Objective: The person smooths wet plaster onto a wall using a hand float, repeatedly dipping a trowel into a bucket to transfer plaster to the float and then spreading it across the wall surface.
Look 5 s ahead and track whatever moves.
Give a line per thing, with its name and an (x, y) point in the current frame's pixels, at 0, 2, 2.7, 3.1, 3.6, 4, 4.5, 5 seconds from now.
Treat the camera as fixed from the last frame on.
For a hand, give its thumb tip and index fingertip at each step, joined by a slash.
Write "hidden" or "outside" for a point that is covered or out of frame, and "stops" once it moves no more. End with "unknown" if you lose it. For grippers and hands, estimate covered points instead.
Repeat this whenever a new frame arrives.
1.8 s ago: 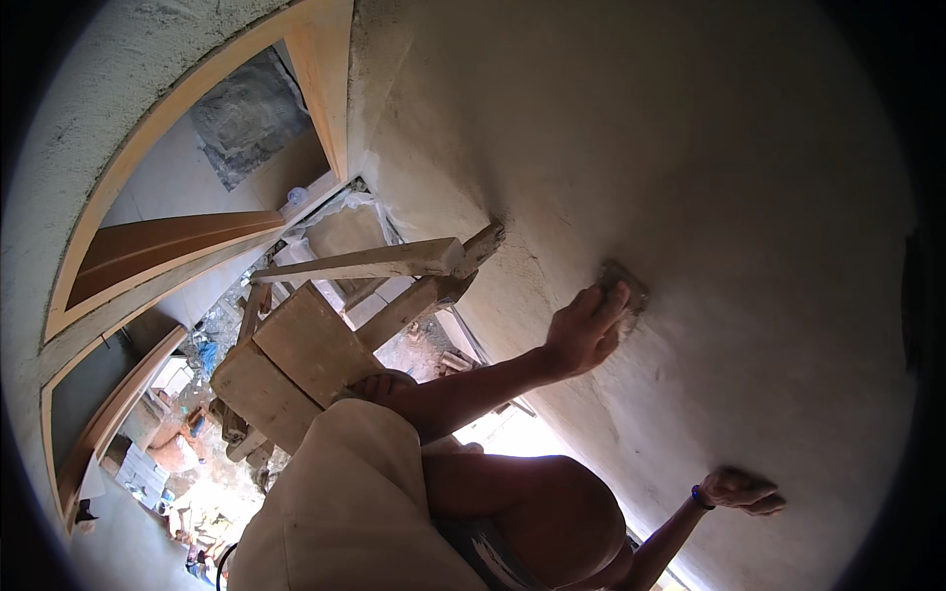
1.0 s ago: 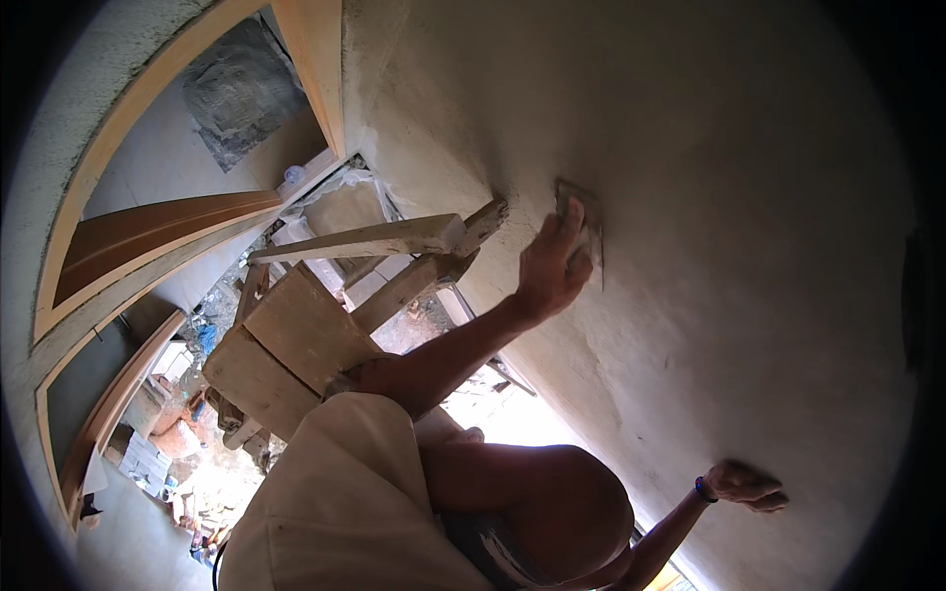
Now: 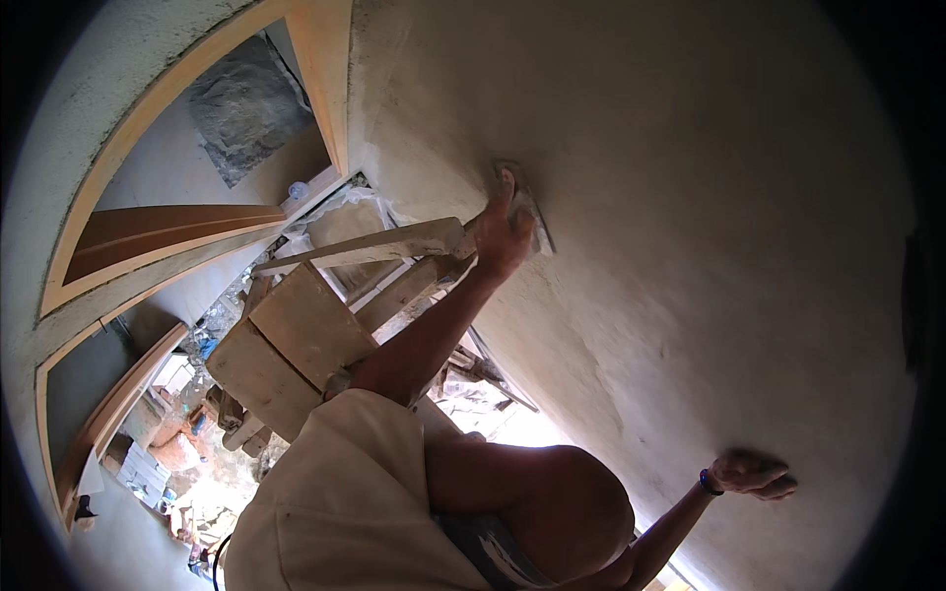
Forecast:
rectangular metal plastering trowel: (523, 205) (580, 274) (566, 181) (585, 157) (640, 168) (675, 159) (712, 233) (674, 190)
left hand: (532, 212)/(513, 171) (573, 286)/(563, 242) (577, 200)/(552, 147) (602, 180)/(579, 116) (632, 199)/(622, 123) (653, 190)/(647, 114) (685, 255)/(716, 178) (677, 215)/(692, 131)

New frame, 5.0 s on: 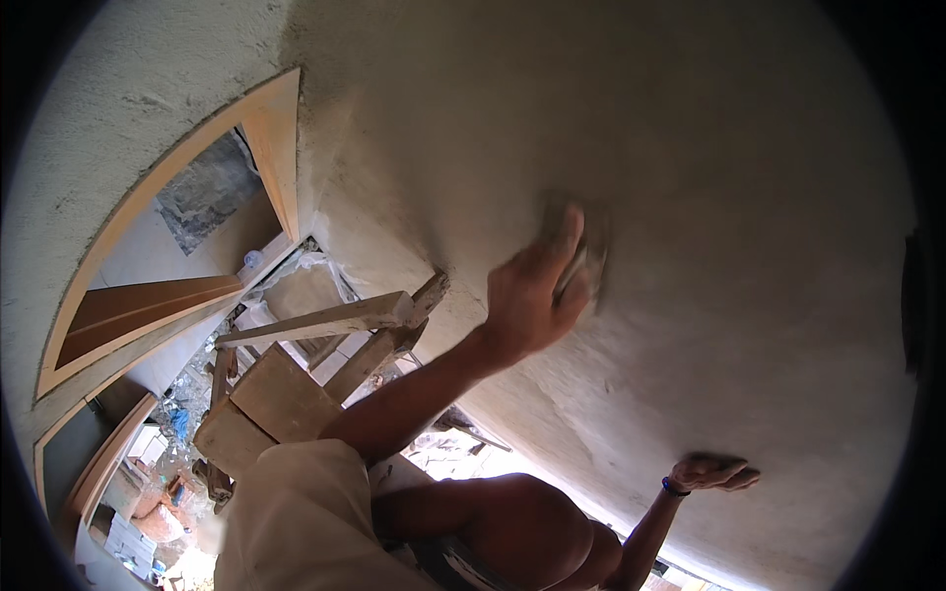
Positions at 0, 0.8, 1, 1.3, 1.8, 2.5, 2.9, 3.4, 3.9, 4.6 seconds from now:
rectangular metal plastering trowel: (579, 254) (605, 223) (633, 231) (667, 192) (615, 155) (510, 239) (575, 199) (598, 241) (586, 241) (514, 280)
left hand: (587, 273)/(589, 200) (617, 258)/(621, 169) (615, 271)/(636, 184) (646, 250)/(667, 152) (602, 200)/(614, 128) (518, 247)/(495, 199) (567, 230)/(559, 164) (590, 281)/(591, 225) (584, 275)/(586, 216) (525, 294)/(512, 251)

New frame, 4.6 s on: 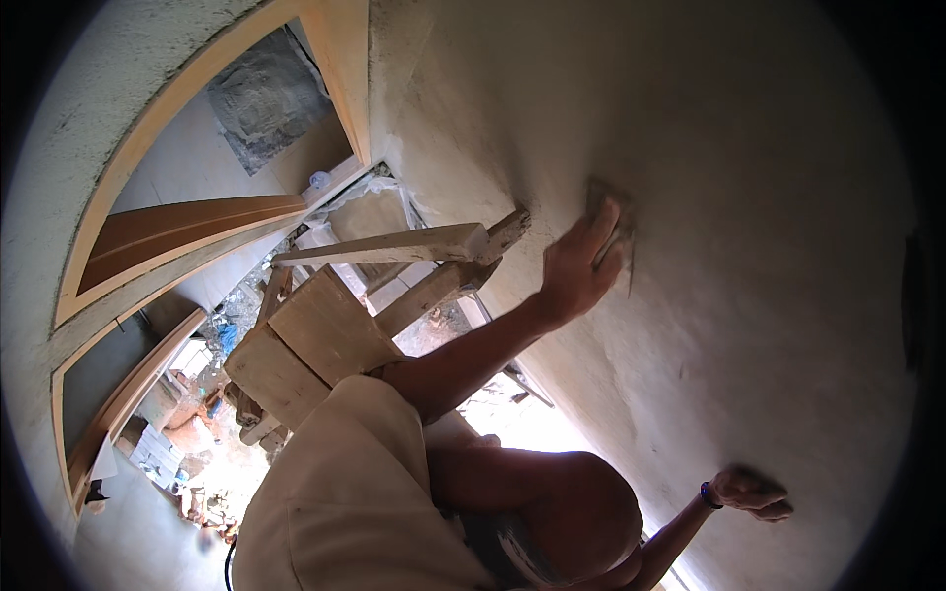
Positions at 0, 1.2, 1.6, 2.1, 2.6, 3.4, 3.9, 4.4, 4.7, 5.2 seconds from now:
rectangular metal plastering trowel: (612, 232) (580, 254) (586, 267) (615, 276) (659, 137) (552, 164) (552, 164) (575, 217) (626, 134) (681, 208)
left hand: (620, 250)/(616, 198) (584, 243)/(558, 206) (588, 258)/(569, 224) (616, 285)/(606, 242) (661, 172)/(653, 115) (556, 143)/(533, 118) (539, 134)/(517, 109) (575, 201)/(554, 166) (620, 136)/(600, 84) (673, 218)/(684, 157)

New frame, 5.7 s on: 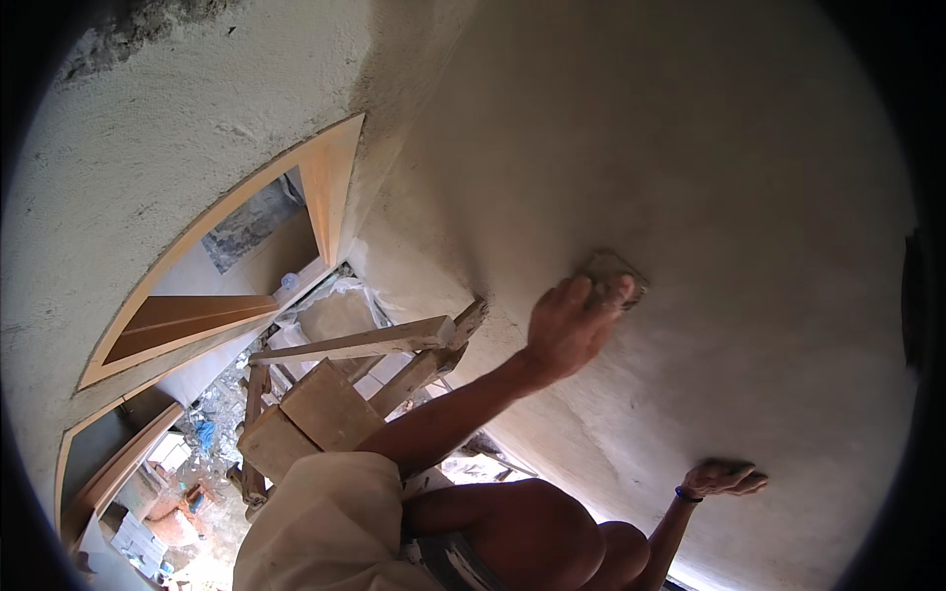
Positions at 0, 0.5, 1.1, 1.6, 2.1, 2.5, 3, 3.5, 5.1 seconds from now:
rectangular metal plastering trowel: (610, 288) (608, 245) (636, 259) (612, 281) (593, 261) (630, 252) (652, 242) (564, 210) (713, 186)
left hand: (617, 294)/(625, 248) (622, 249)/(630, 191) (632, 284)/(649, 231) (614, 302)/(634, 257) (596, 285)/(620, 245) (625, 265)/(655, 221) (642, 251)/(664, 199) (571, 218)/(589, 175) (713, 214)/(717, 155)

